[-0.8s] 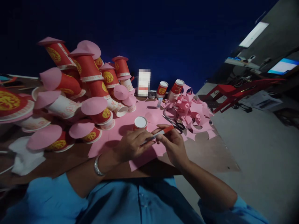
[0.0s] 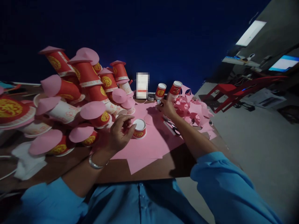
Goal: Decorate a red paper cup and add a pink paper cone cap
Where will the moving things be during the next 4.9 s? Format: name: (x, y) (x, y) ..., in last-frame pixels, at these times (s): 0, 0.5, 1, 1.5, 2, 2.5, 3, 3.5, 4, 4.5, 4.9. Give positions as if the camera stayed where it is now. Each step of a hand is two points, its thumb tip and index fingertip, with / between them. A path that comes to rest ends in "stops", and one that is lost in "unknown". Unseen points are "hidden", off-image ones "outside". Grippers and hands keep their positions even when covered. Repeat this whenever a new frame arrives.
white and blue glue tube: (160, 105) (143, 114) (134, 121) (132, 124) (131, 124) (131, 125) (131, 126) (139, 116) (150, 113) (148, 115) (149, 116)
left hand: (134, 124)/(133, 118) (140, 130)/(133, 115) (138, 128)/(137, 124) (138, 129)/(136, 126) (138, 130)/(135, 126) (139, 130)/(136, 127) (140, 131)/(137, 127) (143, 134)/(134, 118) (140, 136)/(140, 120) (140, 136)/(139, 124) (141, 134)/(139, 124)
right hand: (155, 103)/(158, 102) (147, 114)/(147, 112) (148, 121)/(143, 116) (146, 124)/(144, 130) (148, 124)/(147, 129) (147, 124)/(148, 130) (147, 119)/(149, 132) (149, 119)/(149, 116) (150, 112)/(152, 109) (146, 116)/(150, 117) (147, 117)/(151, 118)

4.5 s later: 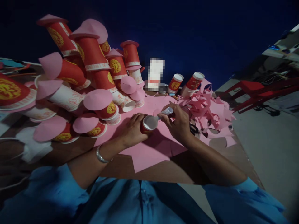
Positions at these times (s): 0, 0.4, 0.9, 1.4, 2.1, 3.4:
white and blue glue tube: (165, 113) (166, 114) (166, 116) (166, 112) (163, 111) (154, 106)
right hand: (158, 112)/(162, 114) (159, 114)/(164, 116) (158, 115)/(163, 117) (159, 111)/(165, 113) (156, 110)/(161, 112) (146, 109)/(151, 108)

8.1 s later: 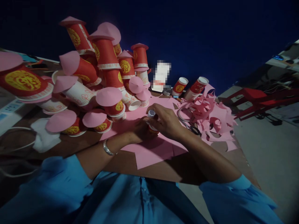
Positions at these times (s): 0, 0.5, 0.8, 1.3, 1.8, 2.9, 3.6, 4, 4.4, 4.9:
white and blue glue tube: (151, 114) (164, 117) (157, 120) (153, 123) (161, 122) (161, 126) (160, 122) (157, 126) (170, 120) (165, 124)
right hand: (146, 117)/(147, 117) (158, 118)/(160, 117) (151, 121)/(152, 121) (146, 125)/(149, 125) (155, 123)/(156, 122) (155, 126)/(156, 125) (155, 122)/(156, 121) (152, 127)/(152, 126) (165, 119)/(166, 119) (159, 125)/(160, 123)

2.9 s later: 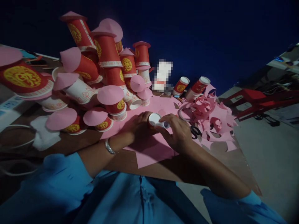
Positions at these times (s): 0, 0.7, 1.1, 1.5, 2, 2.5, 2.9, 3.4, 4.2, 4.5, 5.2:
white and blue glue tube: (163, 125) (162, 121) (159, 125) (172, 119) (167, 124) (175, 117) (172, 120) (177, 114) (174, 110) (172, 110) (170, 107)
right hand: (157, 125)/(158, 124) (157, 122)/(158, 121) (153, 126)/(154, 126) (167, 119)/(168, 118) (161, 125)/(162, 122) (169, 116)/(171, 116) (166, 120)/(168, 119) (172, 112)/(175, 112) (168, 109)/(171, 109) (166, 108)/(169, 109) (163, 106)/(167, 107)

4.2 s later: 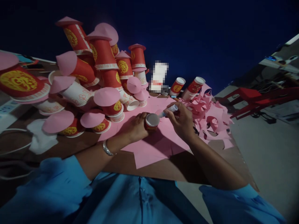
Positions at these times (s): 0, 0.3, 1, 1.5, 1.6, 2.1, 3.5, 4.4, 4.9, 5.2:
white and blue glue tube: (170, 110) (168, 110) (166, 108) (164, 106) (163, 106) (161, 106) (156, 104) (154, 131) (152, 129) (154, 132)
left hand: (153, 130)/(150, 117) (152, 130)/(149, 117) (152, 130)/(151, 117) (153, 130)/(151, 117) (153, 130)/(151, 117) (153, 128)/(151, 118) (153, 127)/(151, 119) (159, 136)/(157, 119) (158, 133)/(154, 127) (160, 137)/(155, 131)
right hand: (164, 110)/(167, 109) (162, 109)/(165, 109) (159, 106)/(163, 107) (158, 105)/(161, 104) (156, 106)/(160, 105) (155, 105)/(159, 106) (147, 105)/(151, 104) (159, 127)/(155, 126) (163, 131)/(162, 127) (165, 130)/(162, 130)

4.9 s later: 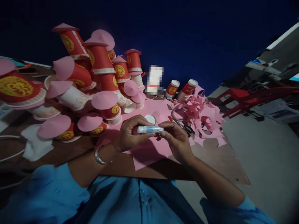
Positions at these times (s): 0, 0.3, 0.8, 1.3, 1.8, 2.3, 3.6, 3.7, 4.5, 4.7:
white and blue glue tube: (149, 129) (153, 133) (153, 134) (156, 138) (172, 129) (182, 116) (180, 114) stops
pink paper cone: (161, 116) (161, 116) (161, 116) (161, 116) (161, 116) (161, 116) (158, 108) (157, 107) (152, 112) (153, 117)
left hand: (156, 134)/(152, 128) (158, 137)/(152, 131) (158, 139)/(153, 132) (160, 145)/(154, 137) (158, 145)/(152, 125) (155, 132)/(147, 110) (149, 124)/(145, 108) (146, 120)/(144, 109) (145, 114)/(140, 118) (148, 117)/(141, 121)
right hand: (161, 131)/(160, 128) (162, 131)/(159, 131) (162, 134)/(159, 133) (161, 139)/(159, 138) (175, 131)/(176, 128) (183, 119)/(182, 114) (164, 114)/(167, 100) (164, 115)/(168, 100) (165, 113)/(164, 116) (161, 116)/(162, 123)

